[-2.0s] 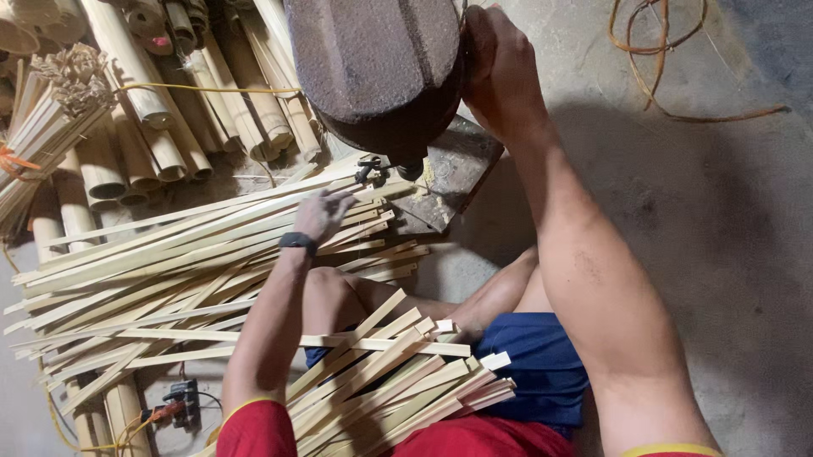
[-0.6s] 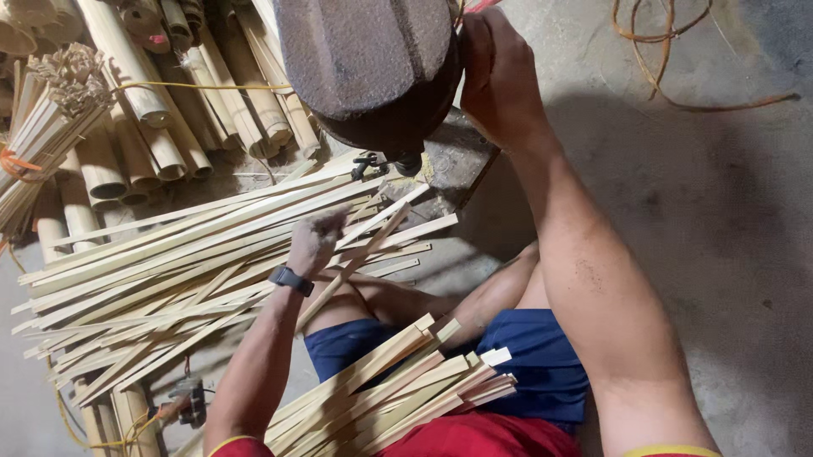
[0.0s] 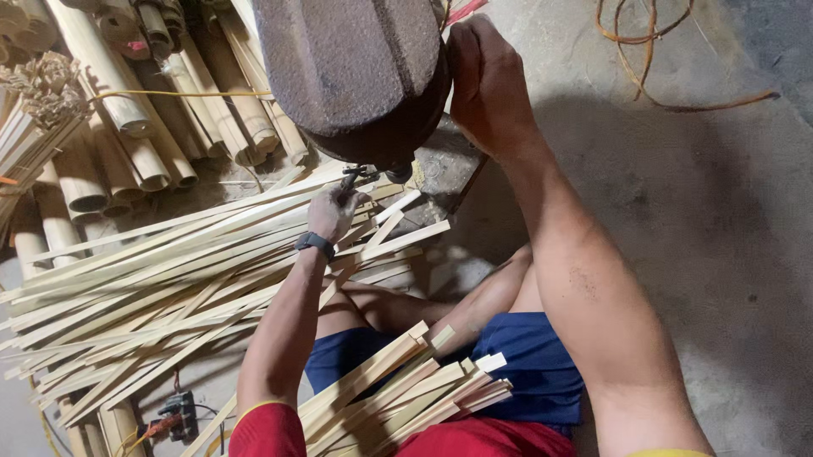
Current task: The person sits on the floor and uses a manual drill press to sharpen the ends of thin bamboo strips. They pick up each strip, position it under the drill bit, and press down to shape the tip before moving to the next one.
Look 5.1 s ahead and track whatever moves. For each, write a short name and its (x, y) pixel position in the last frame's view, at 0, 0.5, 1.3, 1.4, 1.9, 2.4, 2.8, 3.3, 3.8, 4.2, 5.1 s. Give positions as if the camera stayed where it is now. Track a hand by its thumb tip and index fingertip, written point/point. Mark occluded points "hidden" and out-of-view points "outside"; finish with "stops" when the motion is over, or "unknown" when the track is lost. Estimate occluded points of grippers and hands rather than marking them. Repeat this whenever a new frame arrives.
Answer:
drill press feed handle: (457, 46) (459, 61) (462, 110) (463, 110) (462, 118) (463, 120) (459, 67) (461, 68) (462, 70) (461, 71) (464, 108)
thin bamboo strip: (248, 256) (246, 253) (240, 250) (240, 250) (240, 251) (240, 253) (204, 247) hidden hidden hidden hidden
thin bamboo strip: (280, 282) (280, 282) (280, 282) (280, 282) (280, 282) (280, 282) (280, 282) (250, 294) (206, 248) (231, 241) (236, 244)
left hand: (364, 195)/(357, 194) (368, 191)/(363, 190) (370, 191)/(365, 190) (370, 192)/(365, 191) (371, 192)/(364, 190) (371, 192)/(362, 190) (334, 197)/(325, 189) (374, 249)/(373, 243) (353, 210)/(351, 202) (357, 207)/(356, 197) (358, 205)/(360, 197)
right hand: (456, 35)/(453, 51) (464, 47)/(461, 62) (479, 104)/(464, 111) (478, 108)/(464, 110) (482, 120)/(463, 123) (482, 123)/(467, 125) (471, 56)/(457, 71) (474, 58)/(459, 69) (470, 61)/(458, 72) (467, 62)/(457, 74) (480, 108)/(467, 119)

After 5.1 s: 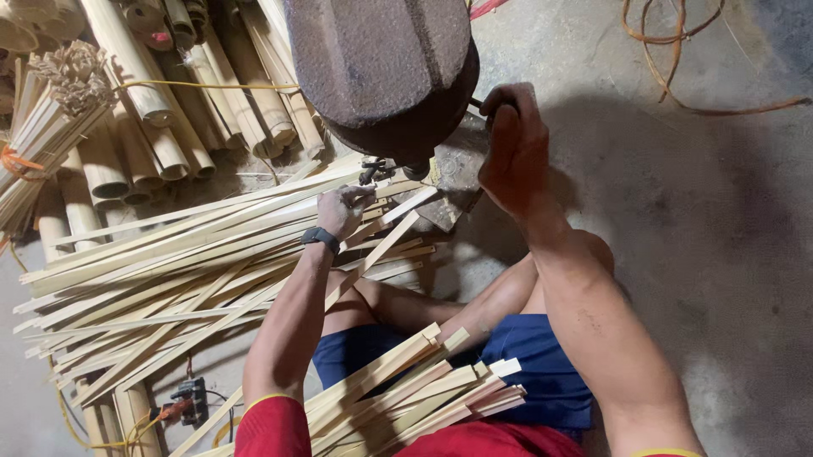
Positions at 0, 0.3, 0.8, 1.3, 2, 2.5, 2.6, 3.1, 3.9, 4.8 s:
drill press feed handle: (485, 107) (485, 114) (482, 57) (482, 52) (481, 56) (480, 56) (479, 55) (482, 56) (481, 57) (483, 106)
thin bamboo strip: (280, 291) (280, 291) (280, 291) (279, 289) (248, 252) (247, 248) (242, 244) (244, 233) stops
left hand: (371, 200)/(372, 192) (372, 200)/(373, 193) (365, 202)/(365, 194) (393, 221)/(395, 210) (374, 204)/(378, 197) (375, 208)/(370, 202) (375, 204)/(367, 199) (385, 194)/(382, 192) stops
right hand: (502, 107)/(488, 117) (504, 119)/(489, 124) (492, 51)/(480, 59) (490, 40)/(482, 55) (489, 47)/(481, 59) (488, 46)/(480, 59) (489, 45)/(482, 56) (491, 45)/(483, 58) (489, 47)/(483, 59) (503, 105)/(488, 105)

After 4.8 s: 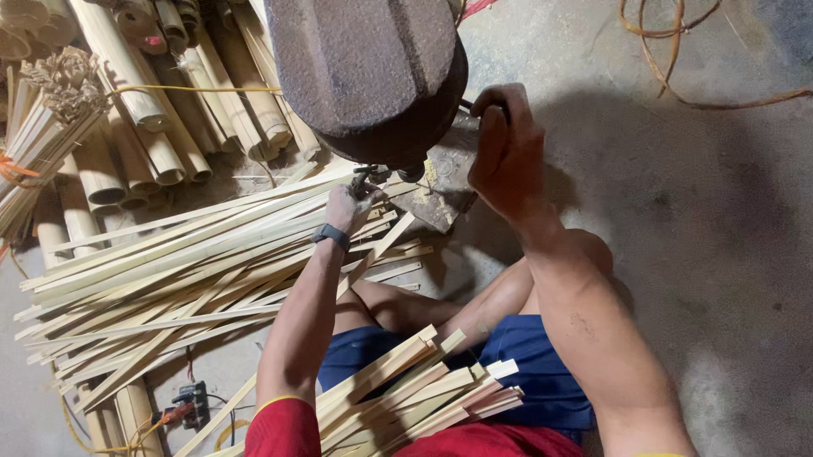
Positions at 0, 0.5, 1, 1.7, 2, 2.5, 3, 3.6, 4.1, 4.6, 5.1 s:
drill press feed handle: (475, 108) (475, 113) (471, 65) (472, 61) (471, 63) (472, 65) (475, 98) (477, 111) (473, 62) (480, 80) (467, 97)
bundle of thin bamboo strips: (368, 420) (368, 420) (368, 420) (368, 420) (368, 420) (368, 420) (368, 420) (368, 420) (368, 420) (393, 415) (473, 398)
thin bamboo strip: (304, 330) (304, 330) (304, 330) (281, 319) (246, 257) (239, 241) (242, 242) (242, 240) (240, 243) hidden hidden
left hand: (381, 194)/(374, 192) (381, 194)/(374, 192) (379, 195)/(370, 191) (364, 232)/(368, 230) (374, 218)/(377, 209) (376, 200)/(377, 191) (379, 197)/(377, 183) (377, 198)/(378, 184) (375, 201)/(379, 191) (374, 292)/(378, 285) (395, 307)/(393, 293)
right hand: (496, 107)/(481, 108) (496, 118)/(480, 116) (485, 50)/(475, 67) (479, 45)/(471, 57) (480, 49)/(471, 64) (481, 49)/(473, 62) (492, 84)/(477, 92) (494, 113)/(482, 113) (485, 48)/(474, 68) (486, 67)/(483, 77) (475, 83)/(469, 90)

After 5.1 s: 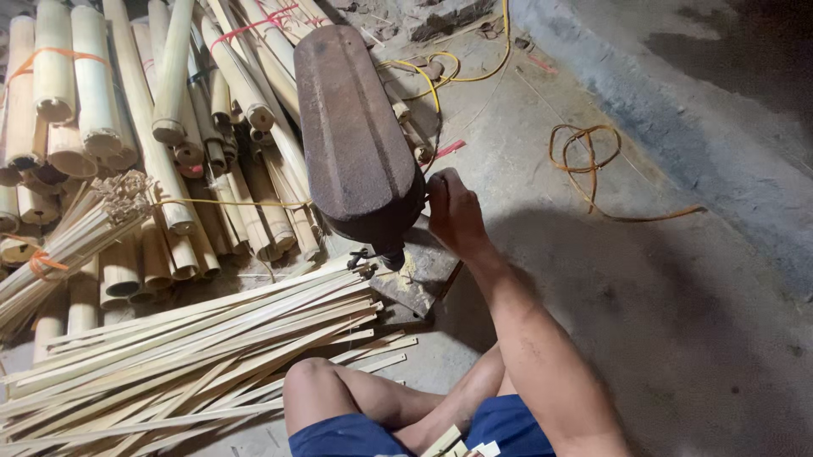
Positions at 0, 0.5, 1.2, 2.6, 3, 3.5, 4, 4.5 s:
drill press feed handle: (431, 189) (431, 187) (449, 186) (436, 193) (436, 193) (431, 168) (433, 175) (431, 205)
bundle of thin bamboo strips: (438, 452) (380, 432) (299, 398) (278, 430) stops
thin bamboo strip: hidden hidden hidden (227, 397) (227, 331) (230, 313) stops
left hand: (369, 374)/(368, 362) (373, 388)/(368, 369) (363, 374)/(352, 346) (335, 332)/(336, 318) (355, 296)/(358, 289) (363, 279)/(363, 273) stops
right hand: (436, 179)/(433, 185) (435, 180)/(434, 180) (455, 179)/(452, 181) (440, 188)/(441, 188) (439, 188)/(439, 189) (435, 157)/(435, 168) (437, 163)/(433, 175) (437, 200)/(435, 207)

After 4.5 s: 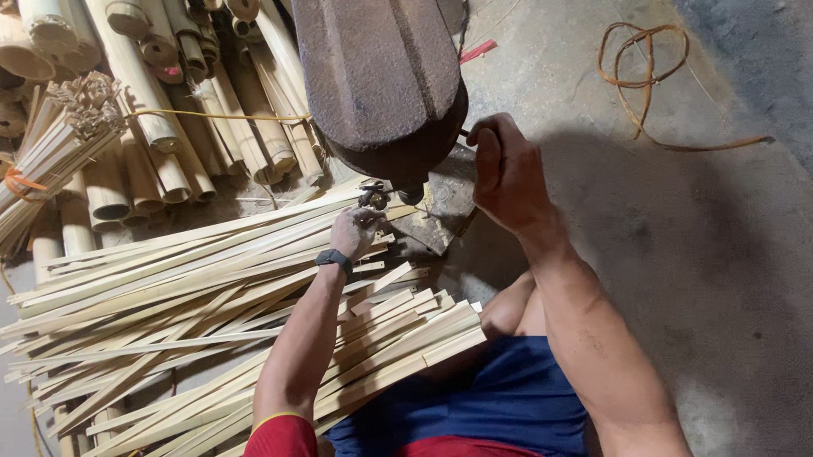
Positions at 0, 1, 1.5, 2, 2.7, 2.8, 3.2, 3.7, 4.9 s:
drill press feed handle: (473, 136) (474, 143) (475, 86) (475, 88) (476, 90) (477, 98) (475, 128) (476, 130) (474, 86)
thin bamboo strip: (241, 263) (241, 263) (213, 271) hidden hidden hidden hidden hidden hidden
thin bamboo strip: (269, 350) (269, 350) (269, 350) (249, 285) (246, 258) (247, 259) (247, 258) (248, 259) hidden
left hand: (382, 221)/(381, 217) (384, 221)/(380, 215) (368, 251)/(363, 241) (383, 235)/(382, 225) (383, 216)/(387, 207) (381, 215)/(387, 208) (384, 214)/(386, 207) (384, 213)/(388, 208) (361, 312)/(365, 304)
right hand: (481, 129)/(476, 138) (488, 146)/(479, 150) (481, 71)/(477, 95) (481, 76)/(472, 94) (482, 79)/(474, 96) (483, 88)/(476, 101) (487, 122)/(478, 132) (487, 126)/(476, 133) (476, 72)/(473, 91)

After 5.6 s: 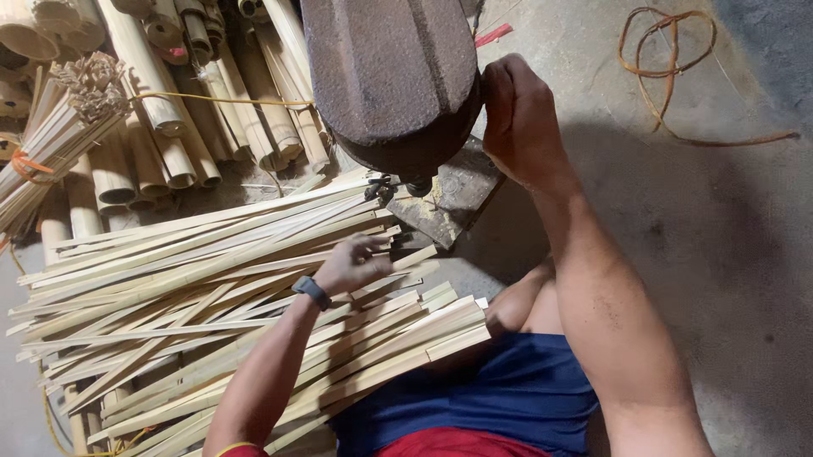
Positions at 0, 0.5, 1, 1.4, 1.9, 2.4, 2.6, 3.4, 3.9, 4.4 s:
drill press feed handle: (488, 83) (485, 85) (486, 95) (482, 130) (484, 137) (484, 87) (483, 85) (484, 86) (490, 96) (481, 128)
thin bamboo strip: (235, 294) (243, 272) (243, 257) (243, 254) (245, 255) (243, 257) (213, 237) hidden hidden hidden
thin bamboo strip: (277, 324) (275, 339) (275, 339) (275, 339) (275, 339) (275, 339) (275, 339) (249, 268) (245, 252) (245, 250)
left hand: (381, 268)/(385, 250) (377, 220)/(376, 217) (376, 208)/(375, 205) (376, 208)/(375, 205) (379, 208)/(373, 204) (370, 212)/(375, 207) (338, 217)/(332, 203) (366, 229)/(361, 221) (367, 216)/(363, 208) (381, 210)/(383, 201)
right hand: (491, 71)/(488, 88) (487, 77)/(485, 92) (492, 84)/(486, 98) (492, 123)/(483, 131) (497, 139)/(487, 147) (492, 77)/(485, 96) (487, 71)/(485, 90) (491, 74)/(485, 90) (496, 87)/(488, 102) (493, 124)/(485, 132)

